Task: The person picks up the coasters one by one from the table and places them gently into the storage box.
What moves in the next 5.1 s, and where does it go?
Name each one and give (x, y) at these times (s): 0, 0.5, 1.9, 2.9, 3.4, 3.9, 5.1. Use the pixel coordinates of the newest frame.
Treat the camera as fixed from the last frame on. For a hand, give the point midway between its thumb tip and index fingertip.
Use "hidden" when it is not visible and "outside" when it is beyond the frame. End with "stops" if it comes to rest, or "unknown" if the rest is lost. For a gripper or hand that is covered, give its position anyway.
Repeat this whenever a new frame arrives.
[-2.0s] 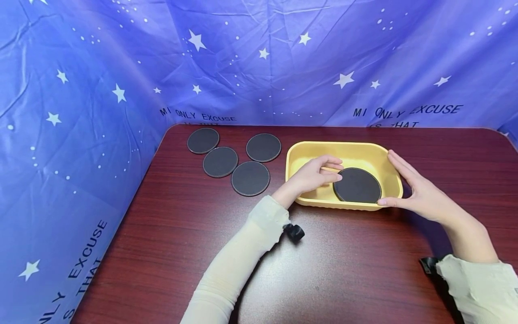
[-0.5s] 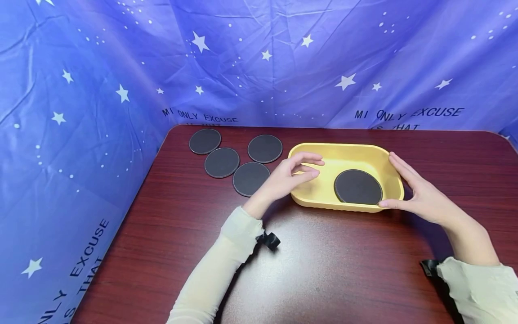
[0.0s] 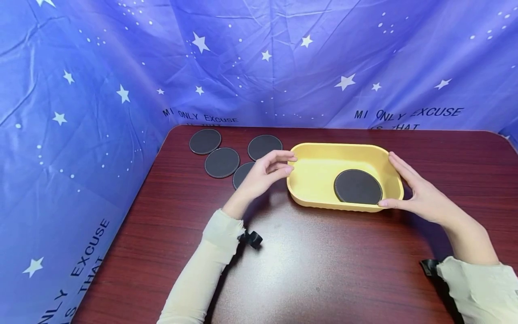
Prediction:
left hand: (296, 163) (264, 157) (219, 154) (218, 162) (219, 163) (224, 164) (209, 161)

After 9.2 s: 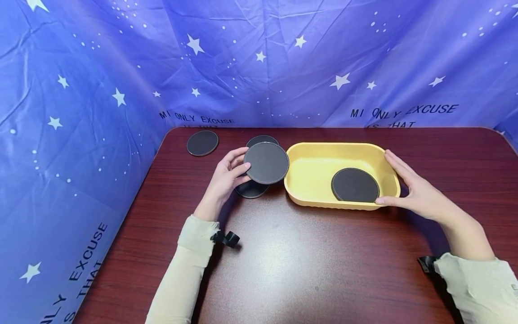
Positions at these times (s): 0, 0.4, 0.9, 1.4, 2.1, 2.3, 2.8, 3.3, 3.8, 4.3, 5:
round black coaster: (266, 163) (274, 163) (287, 164) (301, 166) (320, 166) (329, 168) (343, 178) (347, 182) (348, 182) (355, 185) (356, 186)
left hand: (252, 157) (260, 155) (273, 156) (287, 157) (304, 157) (313, 158) (332, 165) (335, 173) (335, 173) (340, 176) (345, 173)

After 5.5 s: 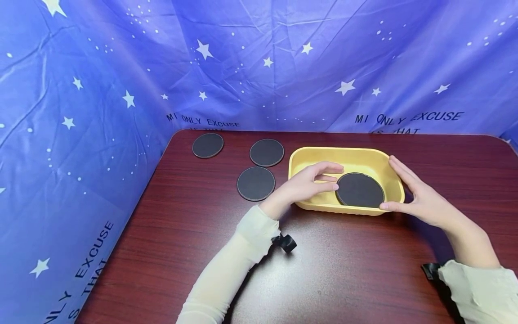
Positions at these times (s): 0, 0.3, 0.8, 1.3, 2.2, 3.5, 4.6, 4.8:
left hand: (346, 178) (338, 177) (317, 170) (294, 165) (260, 166) (250, 179) (257, 183) (256, 182)

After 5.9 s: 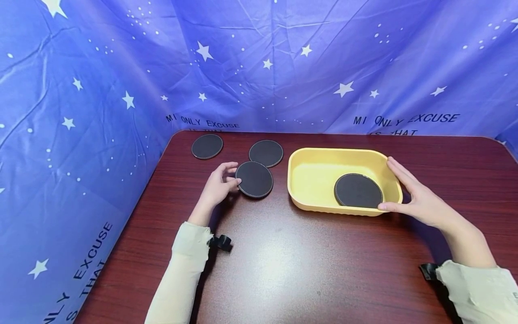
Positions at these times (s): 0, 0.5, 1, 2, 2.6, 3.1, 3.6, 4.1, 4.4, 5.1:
round black coaster: (253, 179) (254, 179) (254, 176) (257, 167) (264, 165) (272, 165) (280, 166) (291, 168) (298, 168) (316, 172)
left hand: (242, 173) (242, 172) (241, 169) (243, 163) (250, 161) (257, 161) (266, 161) (277, 161) (284, 162) (303, 164)

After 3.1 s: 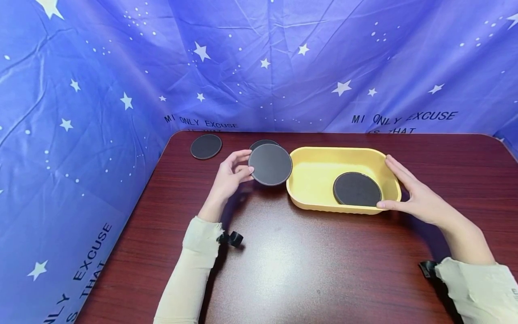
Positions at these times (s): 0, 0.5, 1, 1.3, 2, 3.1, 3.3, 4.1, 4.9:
round black coaster: (270, 165) (278, 165) (290, 167) (296, 168) (315, 170) (349, 182) (351, 185) (356, 189) (357, 190)
left hand: (255, 160) (264, 161) (276, 161) (282, 161) (302, 163) (340, 171) (342, 174) (342, 179) (344, 177)

